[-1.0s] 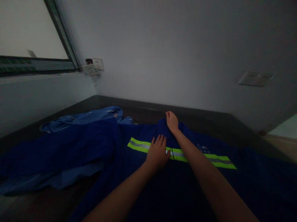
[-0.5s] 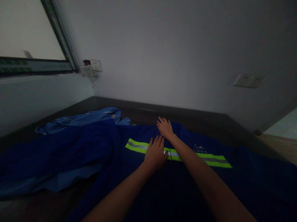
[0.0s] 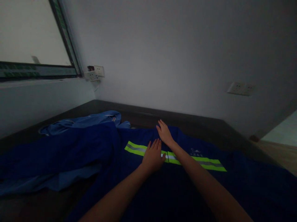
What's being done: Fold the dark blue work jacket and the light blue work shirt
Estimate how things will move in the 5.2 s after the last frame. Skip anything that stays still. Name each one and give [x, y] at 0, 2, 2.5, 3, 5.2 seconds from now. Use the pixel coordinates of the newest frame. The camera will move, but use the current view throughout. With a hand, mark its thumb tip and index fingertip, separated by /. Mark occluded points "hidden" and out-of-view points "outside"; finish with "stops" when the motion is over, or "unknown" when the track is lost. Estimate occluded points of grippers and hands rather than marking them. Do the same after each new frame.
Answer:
dark blue work jacket: [163, 185] hidden hidden [162, 200] [162, 188]
right hand: [157, 125]/[157, 121] [140, 147]/[146, 138] unknown

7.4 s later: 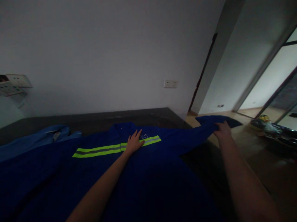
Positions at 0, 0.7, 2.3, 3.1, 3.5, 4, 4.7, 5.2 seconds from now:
dark blue work jacket: [129, 176] [121, 183] [123, 183] [122, 177] [123, 176] [124, 177] [125, 177] [128, 170]
left hand: [143, 140]/[141, 130] [111, 135]/[119, 141] unknown
right hand: [212, 120]/[215, 113] [134, 165]/[125, 161] [173, 151]/[167, 143] [157, 136]/[158, 132] [162, 130]/[162, 127] [153, 138]/[155, 132] [162, 130]/[165, 132] [161, 129]/[161, 129]

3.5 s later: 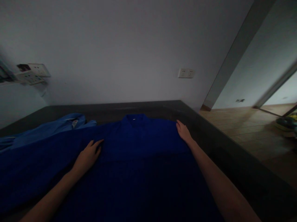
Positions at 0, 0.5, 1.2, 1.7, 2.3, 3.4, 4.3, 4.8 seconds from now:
dark blue work jacket: [138, 166] [138, 167] [140, 168] [142, 161] [143, 163] [135, 171] stops
left hand: [101, 146]/[103, 140] [102, 146]/[103, 138] [148, 156]/[153, 150] [201, 161]/[196, 146] [181, 148]/[184, 145] [133, 144]/[137, 139] [124, 152]/[122, 139] [135, 157]/[134, 141]
right hand: [177, 124]/[177, 121] [166, 132]/[168, 126] [176, 123]/[179, 125] [174, 122]/[175, 123] [175, 119]/[175, 117] [166, 130]/[167, 125] [158, 132]/[158, 125] [141, 145]/[140, 136]

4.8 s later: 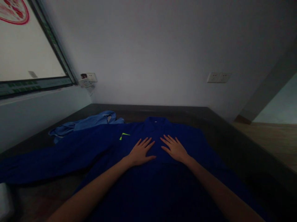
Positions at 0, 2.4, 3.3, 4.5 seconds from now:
dark blue work jacket: [154, 169] [151, 161] hidden [154, 175]
left hand: [156, 158]/[155, 142] outside unknown
right hand: [162, 147]/[161, 139] [117, 150]/[120, 141] [117, 150]/[120, 141] [170, 138]/[170, 135]

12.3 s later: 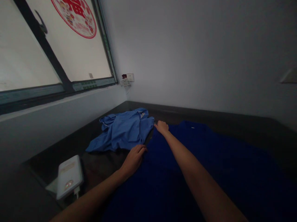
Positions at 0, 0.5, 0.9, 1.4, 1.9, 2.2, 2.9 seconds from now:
dark blue work jacket: [184, 176] [186, 175] [183, 176] [188, 182] stops
left hand: [139, 156]/[150, 151] [143, 156]/[150, 152] [141, 160]/[150, 152] [147, 156]/[150, 150] [163, 133]/[163, 128] [163, 133]/[160, 127] [164, 133]/[163, 127]
right hand: [155, 125]/[157, 126] [155, 124]/[157, 125] [155, 122]/[157, 122] [179, 128]/[177, 130] [260, 177]/[255, 171] [267, 191]/[271, 193] [281, 188]/[277, 183]

